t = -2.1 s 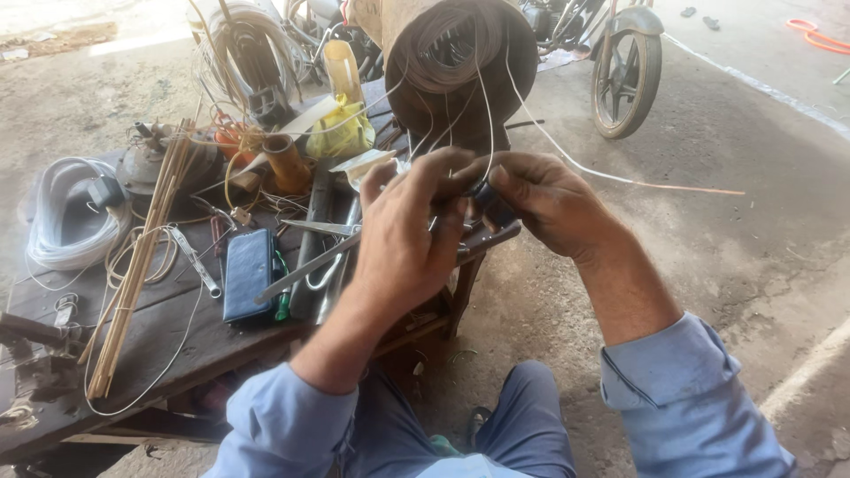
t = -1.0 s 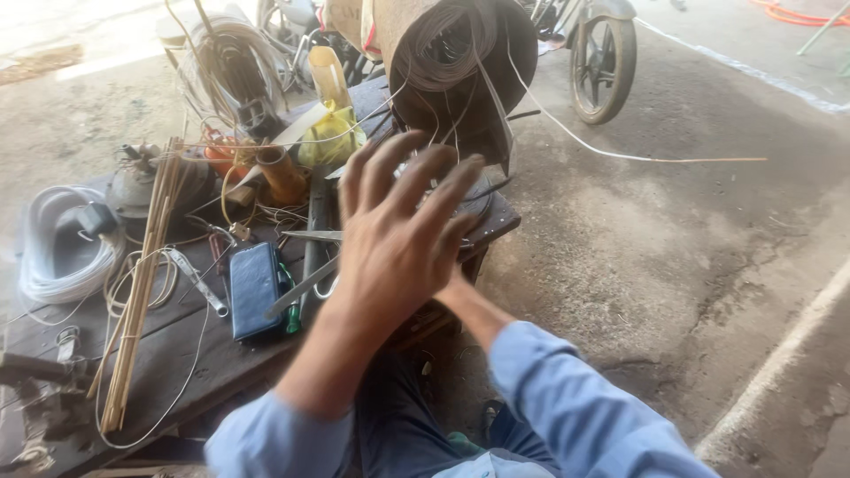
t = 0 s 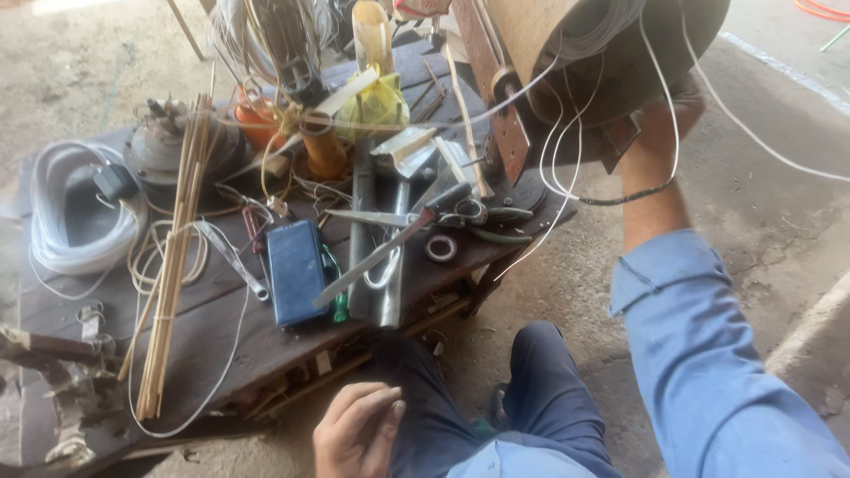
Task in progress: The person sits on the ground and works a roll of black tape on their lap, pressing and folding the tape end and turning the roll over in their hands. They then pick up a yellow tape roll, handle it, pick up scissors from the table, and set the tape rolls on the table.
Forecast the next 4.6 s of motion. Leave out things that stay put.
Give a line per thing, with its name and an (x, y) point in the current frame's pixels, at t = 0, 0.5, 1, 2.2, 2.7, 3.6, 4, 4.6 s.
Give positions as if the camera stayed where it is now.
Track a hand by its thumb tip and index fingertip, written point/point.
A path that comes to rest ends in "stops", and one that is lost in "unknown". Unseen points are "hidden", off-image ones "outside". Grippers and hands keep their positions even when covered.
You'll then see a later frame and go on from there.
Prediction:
yellow tape roll: hidden (541, 315) (512, 353) (486, 383) (515, 345) (494, 345) (517, 307) (503, 295)
left hand: (400, 404)/(396, 391) (493, 375)/(483, 345) (514, 378)/(490, 326) (497, 407)/(475, 400) (510, 364)/(508, 353) (491, 371)/(488, 360) (493, 392)/(486, 379) (456, 350)/(419, 326)
right hand: (633, 70)/(632, 65) (532, 340)/(548, 322) (517, 366)/(518, 347) (492, 376)/(468, 373) (520, 337)/(497, 338) (498, 342)/(479, 343) (510, 293)/(492, 299) (502, 291)/(482, 285)

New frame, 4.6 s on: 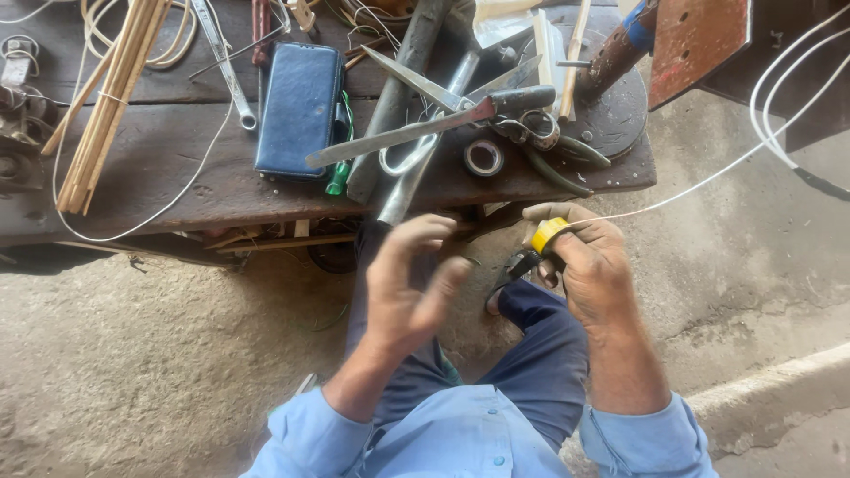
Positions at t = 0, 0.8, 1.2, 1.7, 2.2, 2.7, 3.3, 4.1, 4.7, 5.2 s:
yellow tape roll: (550, 236) (436, 196) (366, 114) (457, 93) (519, 164) (471, 117) hidden hidden hidden hidden
large metal scissors: (467, 108) (467, 108) (473, 79) (497, 113) (510, 184) (521, 261) (508, 227) (498, 234) (493, 225) (492, 207)
long metal file with dark handle: (436, 126) (436, 126) (464, 86) (419, 35) stops
left hand: (477, 274)/(449, 232) (425, 221)/(436, 213) (358, 144)/(369, 135) (434, 114)/(448, 115) (492, 173)/(505, 179) (460, 96)/(458, 116) (468, 95)/(460, 105) (464, 91)/(450, 97) (467, 88)/(448, 97) (466, 100)/(457, 118)
right hand: (550, 231)/(531, 215) (509, 139)/(519, 114) (522, 91)/(525, 92) (542, 136)/(543, 122) (496, 235)/(501, 190) (530, 301)/(482, 280) (511, 268)/(460, 248) (513, 274)/(459, 261) (504, 268)/(454, 253) (500, 246)/(457, 233)

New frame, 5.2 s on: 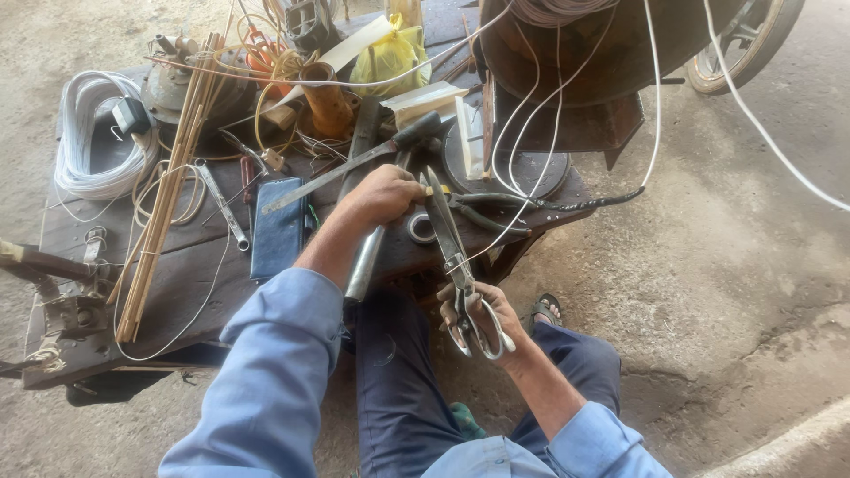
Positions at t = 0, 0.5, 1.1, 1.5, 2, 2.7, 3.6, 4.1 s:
large metal scissors: (458, 270) (464, 214) (457, 188) stops
small piece of yellow tape: hidden (410, 191) (461, 273) (506, 314) (482, 370) (492, 388) (499, 387) (500, 391)
left hand: (426, 188)/(424, 203) (409, 200)/(416, 196) (458, 297)/(444, 264) (337, 362)/(309, 339) (467, 375)/(471, 378) (487, 394)/(491, 398) (495, 394)/(500, 397) (493, 398)/(500, 397)
right hand: (478, 301)/(444, 298) (463, 247)/(472, 242) (465, 282)/(461, 269) (504, 318)/(498, 313) (497, 366)/(490, 354) (501, 383)/(498, 378) (506, 385)/(507, 378) (505, 392)/(509, 385)

